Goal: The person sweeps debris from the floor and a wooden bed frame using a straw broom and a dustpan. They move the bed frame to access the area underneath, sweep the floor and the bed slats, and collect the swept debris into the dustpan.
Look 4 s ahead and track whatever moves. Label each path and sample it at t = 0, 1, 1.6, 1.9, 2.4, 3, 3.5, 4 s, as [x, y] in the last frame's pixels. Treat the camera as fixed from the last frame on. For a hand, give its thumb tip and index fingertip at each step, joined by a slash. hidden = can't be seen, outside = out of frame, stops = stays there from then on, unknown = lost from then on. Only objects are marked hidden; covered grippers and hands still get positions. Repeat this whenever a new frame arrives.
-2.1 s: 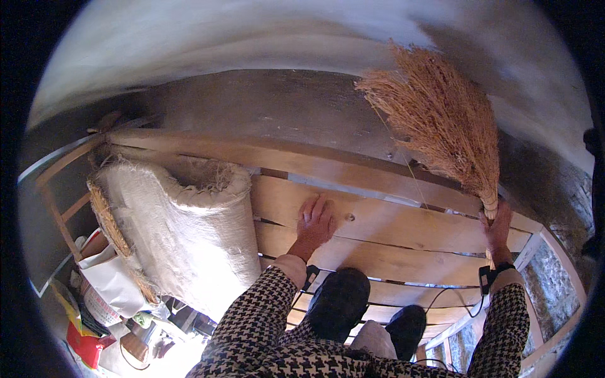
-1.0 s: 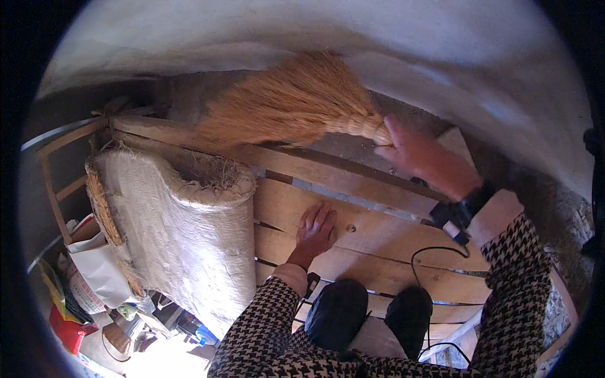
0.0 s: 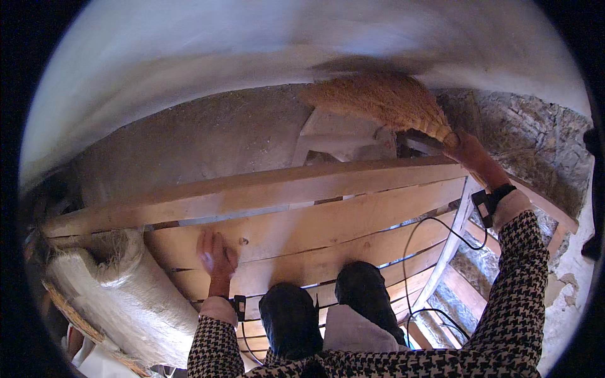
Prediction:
straw broom: [408, 112] [374, 107] [372, 114] [376, 131] [395, 161] [392, 140] [311, 114] [191, 141]
left hand: [227, 247]/[219, 234] [186, 195]/[180, 176] [184, 195]/[176, 185] [183, 198]/[175, 186] [184, 204]/[175, 192] [187, 205]/[181, 194] [194, 204]/[187, 196] [197, 199]/[186, 197]
right hand: [444, 151]/[450, 138] [398, 125]/[394, 106] [405, 131]/[399, 113] [414, 148]/[403, 130] [415, 164]/[402, 156] [429, 152]/[423, 140] [373, 123]/[358, 104] [230, 141]/[205, 129]

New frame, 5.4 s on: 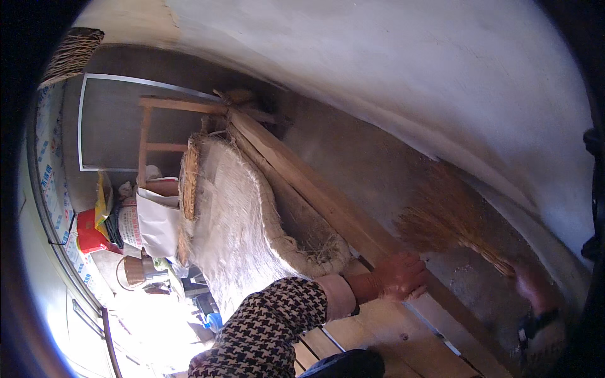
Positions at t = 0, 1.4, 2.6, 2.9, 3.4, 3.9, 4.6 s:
straw broom: [458, 227] [452, 221] [362, 155] [358, 154] [415, 194] [493, 277] [495, 320]
left hand: [420, 285]/[416, 279] [411, 292]/[413, 285] [414, 288]/[410, 282] [416, 293]/[413, 288] [415, 286]/[414, 277] [413, 279]/[409, 272] [410, 276]/[409, 269]
right hand: [504, 272]/[500, 255] [505, 293]/[505, 280] [418, 198]/[410, 186] [395, 192]/[393, 183] [470, 257]/[467, 239] [524, 356]/[532, 335] [518, 371]/[522, 356]

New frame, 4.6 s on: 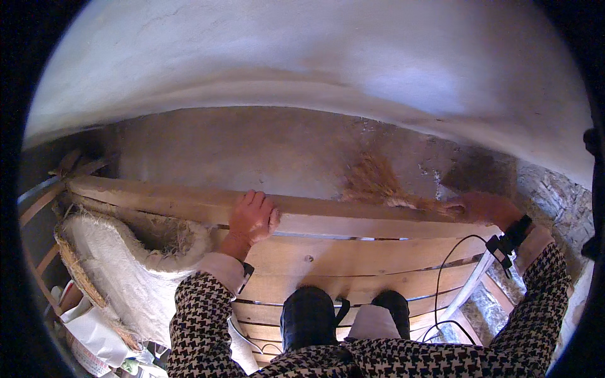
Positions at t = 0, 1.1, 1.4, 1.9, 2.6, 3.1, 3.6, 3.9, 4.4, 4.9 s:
straw broom: [386, 194] [416, 188] [423, 160] [432, 190] [432, 192] [442, 194] [470, 161] [463, 191] [448, 156] [447, 164]
right hand: [451, 216]/[443, 203] [482, 218]/[476, 207] [486, 209]/[482, 196] [492, 218]/[487, 216] [485, 216]/[478, 204] [494, 222]/[490, 210] [498, 209]/[497, 198] [500, 226]/[496, 223] [494, 206]/[488, 201] [490, 216]/[485, 210]

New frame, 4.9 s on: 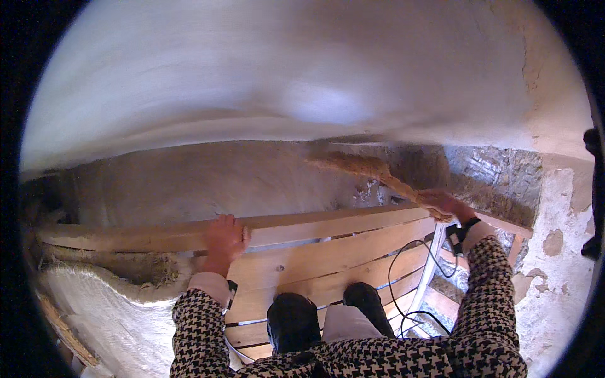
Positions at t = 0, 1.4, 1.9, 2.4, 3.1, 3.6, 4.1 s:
straw broom: [374, 169] [418, 202] [453, 212] [438, 205] [408, 168] [394, 241] [409, 194]
left hand: [245, 228]/[237, 227] [250, 216]/[248, 204] [406, 241]/[395, 246] [428, 255]/[423, 253] [374, 229]/[372, 218] [371, 267]/[379, 251] [380, 233]/[383, 215]
right hand: [422, 201]/[417, 198] [433, 254]/[423, 239] [451, 278]/[446, 260] [427, 302]/[422, 282] [393, 289]/[392, 278] [375, 306]/[372, 295] [373, 307]/[368, 297]

